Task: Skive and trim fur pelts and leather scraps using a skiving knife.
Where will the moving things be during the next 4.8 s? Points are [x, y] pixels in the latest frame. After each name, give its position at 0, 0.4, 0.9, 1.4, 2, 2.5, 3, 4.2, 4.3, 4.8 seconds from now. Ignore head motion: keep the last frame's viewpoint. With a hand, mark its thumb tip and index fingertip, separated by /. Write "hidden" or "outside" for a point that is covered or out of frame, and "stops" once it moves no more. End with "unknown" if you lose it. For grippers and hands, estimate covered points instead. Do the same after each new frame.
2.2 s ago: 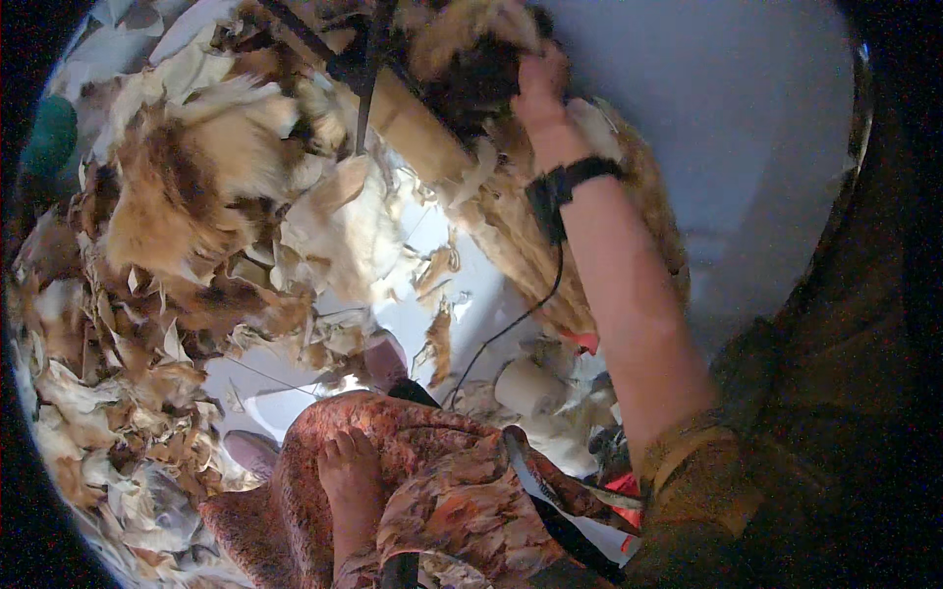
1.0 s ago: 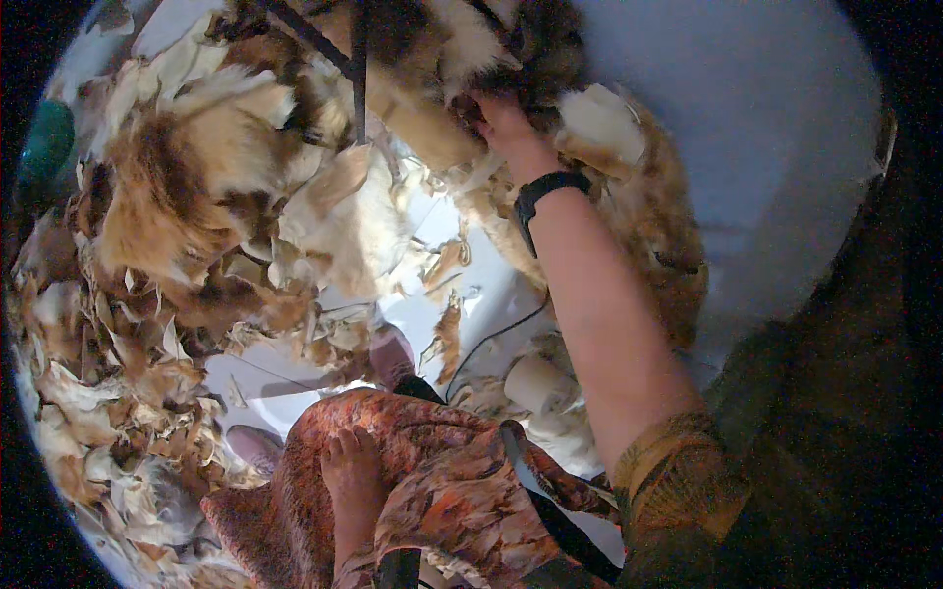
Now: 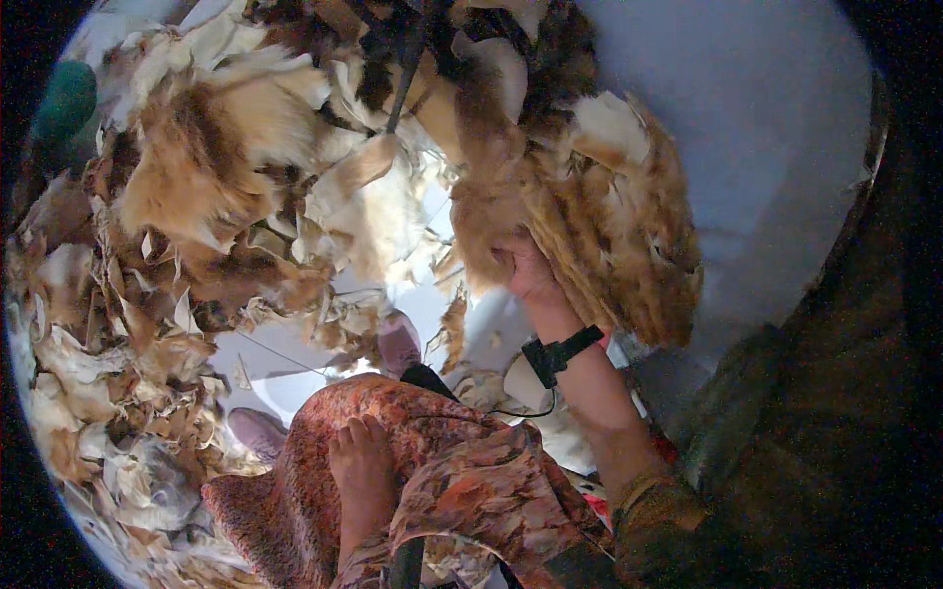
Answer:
reddish-brown fur scrap: hidden hidden hidden hidden [487, 88] [528, 121] [511, 147] [501, 139] stops
white-backed fur piece with slit: [494, 77] [484, 100] [444, 90] [456, 62] [483, 56] [511, 52] [511, 52] [511, 52] [511, 52] [491, 29]
light brown fur scrap: [486, 218] [457, 201] hidden hidden hidden hidden hidden hidden hidden hidden
left hand: [372, 438]/[362, 418] [371, 442]/[360, 423] [368, 443]/[358, 424] [374, 436]/[364, 418] [368, 433]/[359, 418] [376, 432]/[364, 413] [375, 434]/[363, 416] [372, 432]/[362, 420] [370, 434]/[362, 422] [382, 422]/[374, 409]
right hand: [490, 239]/[483, 203] [465, 230]/[483, 212] [460, 134]/[463, 122] outside [506, 87]/[509, 83] [526, 132]/[535, 135] [506, 163]/[506, 153] [547, 87]/[568, 87] [547, 57]/[552, 64] [457, 44]/[480, 16]

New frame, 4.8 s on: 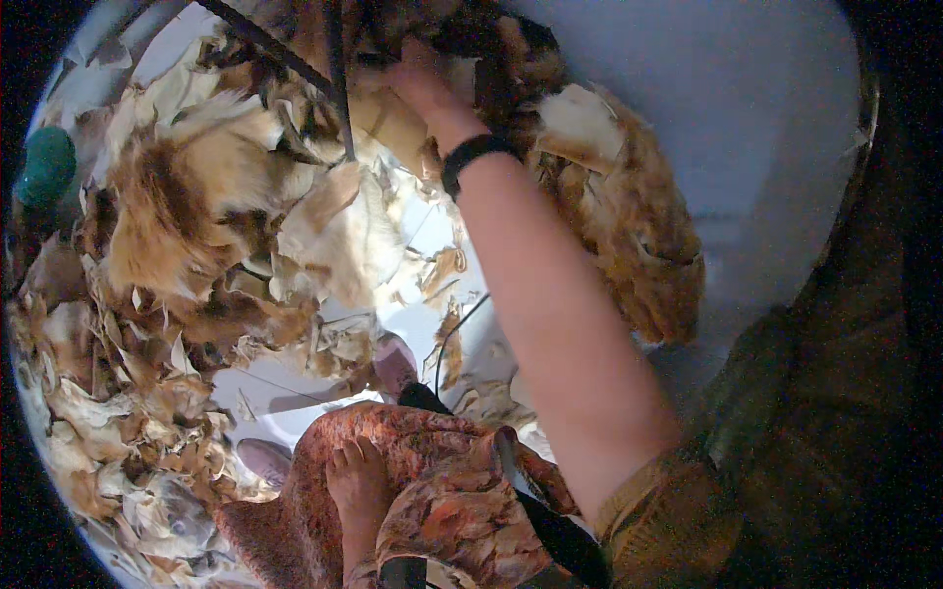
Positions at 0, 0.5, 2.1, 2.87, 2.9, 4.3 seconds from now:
dark brown rectangular fur piece: hidden hidden [276, 435] [264, 440] [267, 442] [262, 477]
left hand: [366, 455]/[356, 443] [358, 462]/[348, 450] [254, 502]/[239, 490] [325, 492]/[302, 475] [328, 487]/[305, 474] [269, 499]/[256, 478]
right hand: [381, 66]/[401, 32] [446, 87]/[470, 65] [319, 389]/[315, 353] [290, 450]/[281, 436] [295, 452]/[284, 436] [302, 496]/[292, 485]

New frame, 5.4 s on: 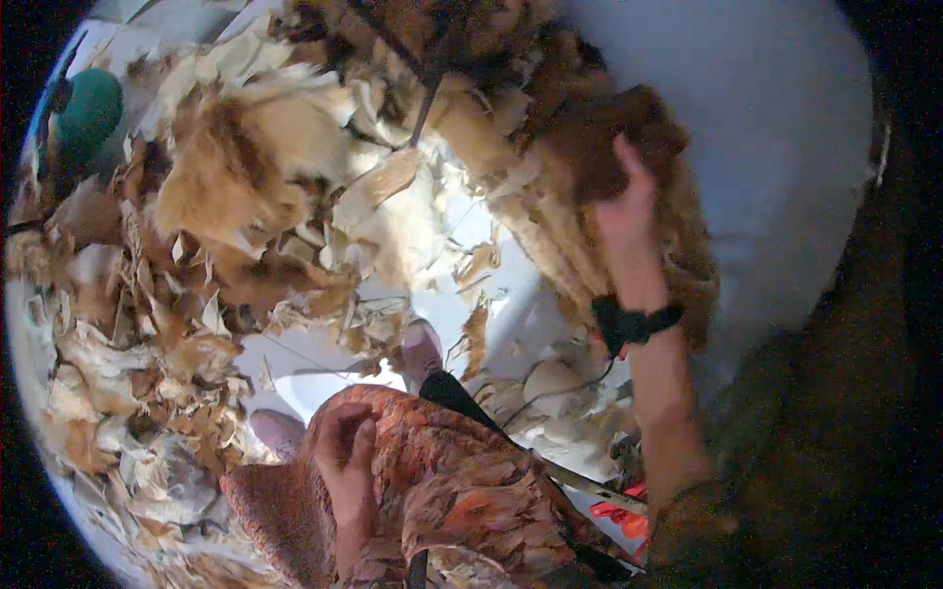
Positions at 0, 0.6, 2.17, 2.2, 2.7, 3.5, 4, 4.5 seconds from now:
tan pelt with cream leather back: [390, 214] [390, 214] [341, 255] [338, 261] [313, 260] hidden hidden hidden
left hand: [366, 428]/[357, 414] [374, 428]/[370, 416] [352, 446]/[346, 432] [351, 447]/[344, 433] [327, 517]/[312, 497] outside unknown
right hand: [613, 142]/[602, 124] [417, 217]/[414, 178] [389, 240]/[384, 230] [403, 238]/[393, 230] [370, 365]/[372, 359] outside/[421, 582] unknown

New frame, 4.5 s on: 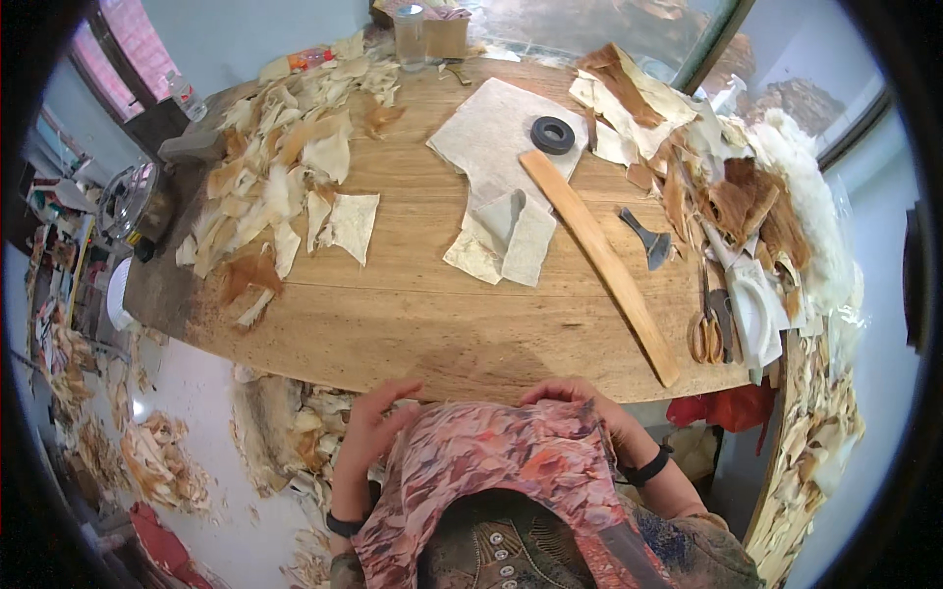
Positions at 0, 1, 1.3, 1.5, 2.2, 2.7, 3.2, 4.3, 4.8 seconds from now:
left hand: [412, 405]/[413, 383] [288, 210]/[294, 205] [415, 221]/[414, 219] [463, 247]/[461, 243] [561, 305]/[566, 299] [570, 342]/[575, 339] [561, 334]/[566, 328] [573, 377]/[578, 373] [568, 363]/[562, 364]
right hand: [546, 409]/[524, 406] [296, 399]/[279, 383] [328, 387]/[304, 376] [354, 399]/[330, 383] [405, 365]/[414, 352] [395, 338]/[403, 330] [381, 343]/[395, 326] [432, 302]/[440, 299] [444, 297]/[450, 294]

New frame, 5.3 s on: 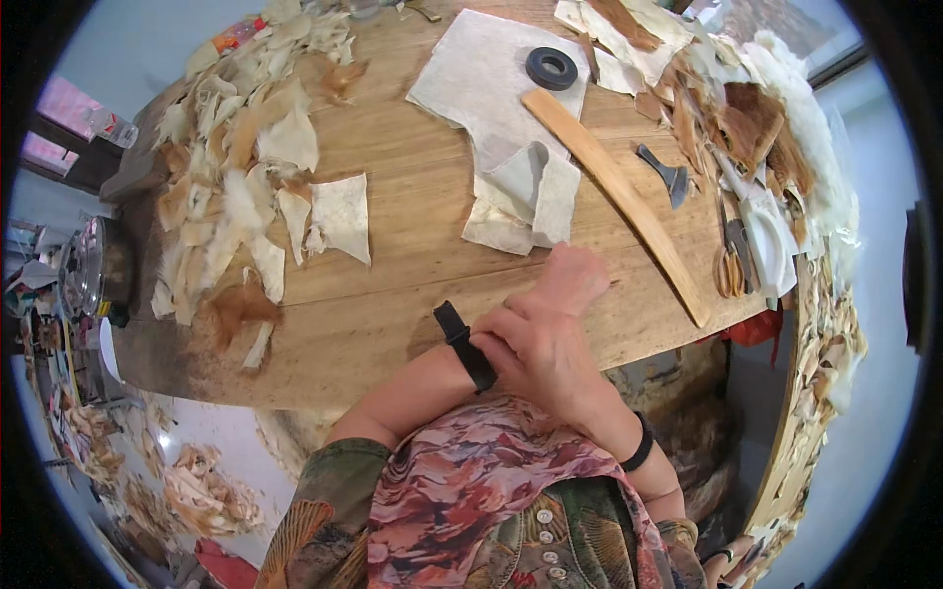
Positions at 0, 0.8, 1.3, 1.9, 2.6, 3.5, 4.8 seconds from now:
left hand: [588, 282]/[589, 279] [606, 304]/[601, 311] [544, 253]/[543, 244] [446, 210]/[445, 200] [432, 213]/[431, 204] [491, 216]/[492, 205] [438, 235]/[436, 227]
right hand: [485, 343]/[490, 332] [484, 347]/[475, 338] [492, 371]/[485, 361] [427, 392]/[424, 366] [426, 376]/[430, 373] [413, 328]/[401, 316] [430, 349]/[418, 335]

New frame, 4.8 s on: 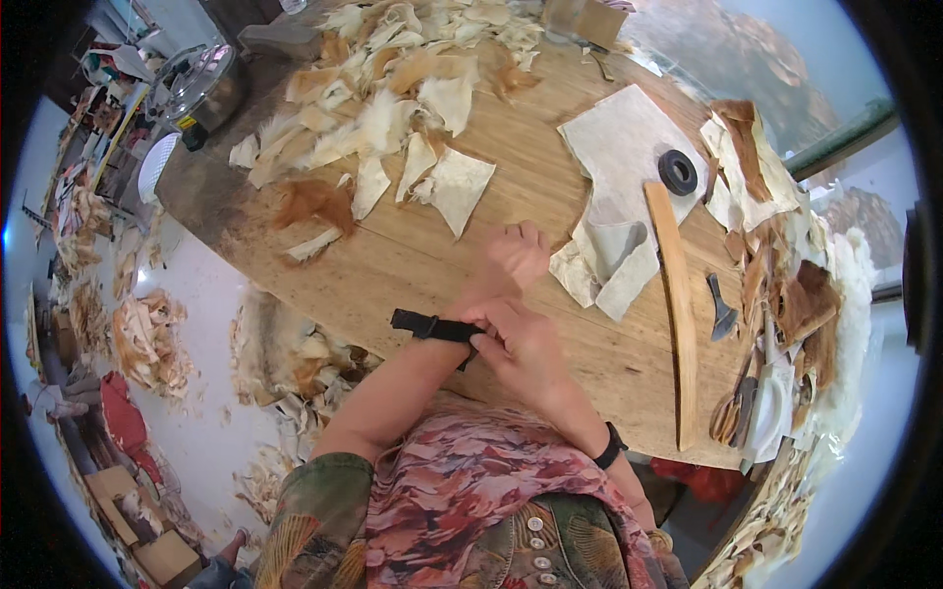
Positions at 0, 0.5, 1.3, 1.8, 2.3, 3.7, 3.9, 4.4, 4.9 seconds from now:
left hand: [523, 252]/[526, 245] [531, 257]/[536, 248] [547, 316]/[552, 305] [540, 333]/[551, 330] [549, 341]/[561, 346] [510, 319]/[521, 295] [521, 296]/[521, 295] [518, 336]/[537, 318] [511, 319]/[526, 304]
right hand: [477, 333]/[475, 315] [431, 344]/[435, 318] [525, 295]/[515, 288] [493, 311]/[481, 298] [532, 275]/[527, 270] [513, 330]/[512, 326] [519, 295]/[525, 283] [541, 264]/[526, 269] [521, 299]/[519, 286]

